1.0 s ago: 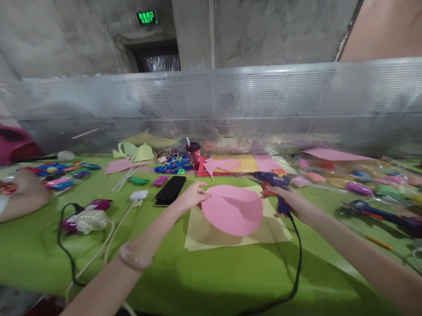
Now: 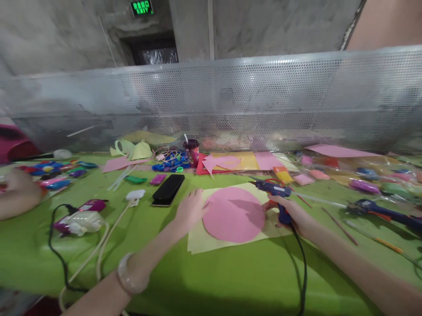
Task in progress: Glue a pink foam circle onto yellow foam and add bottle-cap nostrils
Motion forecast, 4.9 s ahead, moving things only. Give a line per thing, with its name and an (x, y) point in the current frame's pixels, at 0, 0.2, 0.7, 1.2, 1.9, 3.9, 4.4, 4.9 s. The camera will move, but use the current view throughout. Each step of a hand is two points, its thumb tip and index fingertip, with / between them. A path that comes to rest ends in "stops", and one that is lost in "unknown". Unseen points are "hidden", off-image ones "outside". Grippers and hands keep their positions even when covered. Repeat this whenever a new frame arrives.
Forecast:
blue hot glue gun: (278, 193) (278, 193) (277, 194) (281, 194) (288, 194) (198, 177) (202, 184) (204, 187)
red-handled scissors: (276, 183) (276, 183) (276, 183) (276, 183) hidden (263, 182) (233, 208) (236, 195)
left hand: (211, 203)/(205, 195) (224, 214)/(217, 196) (232, 229)/(232, 214) (231, 220)/(228, 205) (247, 218)/(239, 199) (199, 191)/(203, 196) (204, 200)/(207, 204) (203, 201)/(208, 206)

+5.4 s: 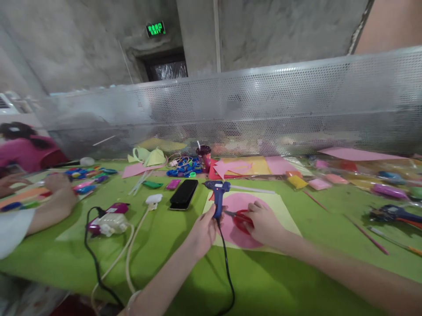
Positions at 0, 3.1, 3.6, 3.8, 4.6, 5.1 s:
pink foam circle: (245, 219) (245, 219) (245, 219) (245, 219) (244, 212) (246, 210)
blue hot glue gun: (218, 190) (220, 188) (283, 173) (304, 178) (285, 229) (259, 237)
red-handled scissors: (240, 219) hidden hidden (267, 188) stops
left hand: (219, 204)/(226, 208) (223, 202)/(229, 206) (257, 209)/(262, 206) (230, 235)/(237, 226) (228, 232)/(236, 229) (229, 219)/(233, 217)

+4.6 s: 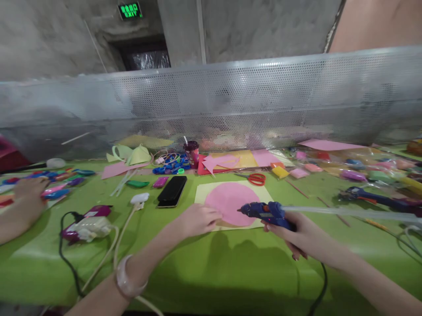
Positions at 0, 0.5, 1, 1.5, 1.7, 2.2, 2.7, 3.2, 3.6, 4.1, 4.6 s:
blue hot glue gun: (269, 214) (246, 224) (236, 214) (235, 214) (239, 214) (252, 218) (265, 222) (271, 218) (262, 206) (294, 196) (304, 206)
left hand: (218, 223)/(225, 220) (218, 210)/(222, 209) (217, 208)/(217, 209) (215, 208)/(217, 210) (215, 208)/(216, 210) (214, 209)/(216, 210) (213, 210)/(216, 212) (213, 212)/(215, 214) (214, 213)/(215, 215) (221, 214)/(222, 216) (218, 219)/(219, 222)
right hand: (265, 226)/(265, 225) (247, 233)/(247, 233) (235, 222)/(238, 226) (234, 222)/(236, 227) (239, 222)/(240, 227) (252, 230)/(255, 235) (263, 233)/(267, 240) (270, 228)/(273, 236) (262, 214)/(277, 223) (289, 206)/(298, 217) (296, 210)/(293, 218)

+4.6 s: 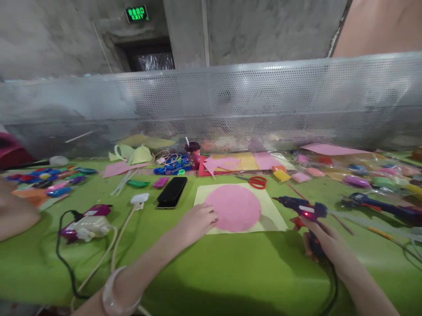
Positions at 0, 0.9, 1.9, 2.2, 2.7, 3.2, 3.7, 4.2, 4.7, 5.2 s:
pink foam circle: (233, 207) (232, 207) (230, 221) (230, 219) (230, 218) (231, 218) (230, 219) (229, 218) (228, 220) (230, 222)
pale yellow foam sheets: (236, 209) (235, 208) (237, 233) stops
blue hot glue gun: (306, 212) (310, 215) (290, 255) (256, 254) (245, 246) (247, 246) (263, 247) (275, 242) (272, 230) (287, 208)
left hand: (218, 222)/(219, 225) (223, 230)/(215, 197) (222, 245)/(223, 251) (221, 242)/(224, 245) (214, 239)/(225, 245) (216, 240)/(226, 246) (217, 240)/(224, 246) (217, 242)/(223, 245) (223, 245)/(224, 249) (224, 243)/(224, 245)
right hand: (298, 216)/(295, 224) (303, 221)/(295, 223) (287, 272)/(288, 272) (260, 269)/(261, 272) (246, 258)/(246, 263) (247, 257)/(250, 267) (264, 263)/(266, 269) (276, 255)/(279, 262) (276, 243)/(279, 245) (288, 220)/(300, 229)

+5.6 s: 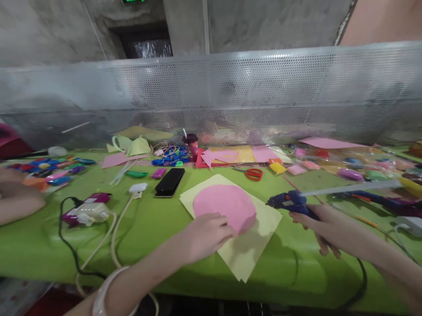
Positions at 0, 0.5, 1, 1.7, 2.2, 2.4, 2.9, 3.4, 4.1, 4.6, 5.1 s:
blue hot glue gun: (292, 204) (293, 205) (296, 204) (282, 229) (258, 237) (254, 236) (254, 234) (247, 221) (293, 207) (292, 209) (287, 212)
left hand: (227, 234)/(229, 237) (216, 225)/(217, 229) (237, 232)/(237, 232) (224, 233)/(225, 234) (222, 227)/(219, 232) (224, 226)/(219, 232) (223, 227)/(219, 232) (223, 231)/(224, 234) (220, 226)/(228, 229) stops
right hand: (289, 215)/(293, 218) (289, 216)/(291, 221) (291, 216)/(296, 225) (278, 240)/(281, 247) (259, 251)/(263, 257) (254, 250)/(259, 255) (253, 245)/(259, 254) (254, 233)/(261, 241) (289, 219)/(294, 229) (289, 222)/(292, 234) (285, 225)/(289, 236)

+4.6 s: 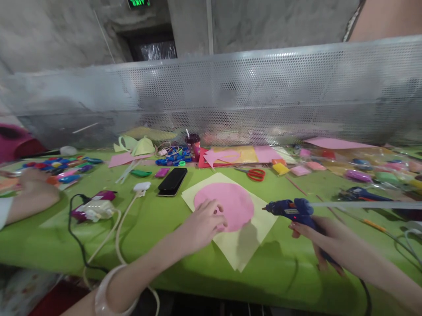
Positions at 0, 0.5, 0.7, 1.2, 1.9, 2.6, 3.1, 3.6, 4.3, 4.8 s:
pink foam circle: (224, 207) (223, 207) (223, 206) (228, 216) (234, 207) (232, 204) hidden hidden (235, 201) (236, 199)
pale yellow foam sheets: (229, 216) (229, 216) (228, 216) (228, 230) (231, 217) (231, 214) stops
blue hot glue gun: (293, 211) (289, 213) (289, 212) (284, 208) (285, 213) (281, 217) (280, 224) (279, 226) (261, 224) (240, 219)
left hand: (220, 225)/(226, 230) (218, 225)/(225, 229) (219, 226)/(228, 231) (200, 245)/(214, 199) (221, 235)/(230, 226) (226, 224)/(229, 222) unknown
right hand: (290, 224)/(294, 236) (286, 227)/(291, 238) (284, 224)/(288, 234) (280, 219)/(282, 228) (280, 224)/(282, 232) (277, 231)/(280, 239) (278, 236)/(280, 242) (276, 241)/(277, 245) (260, 237)/(263, 243) (242, 227)/(240, 228)

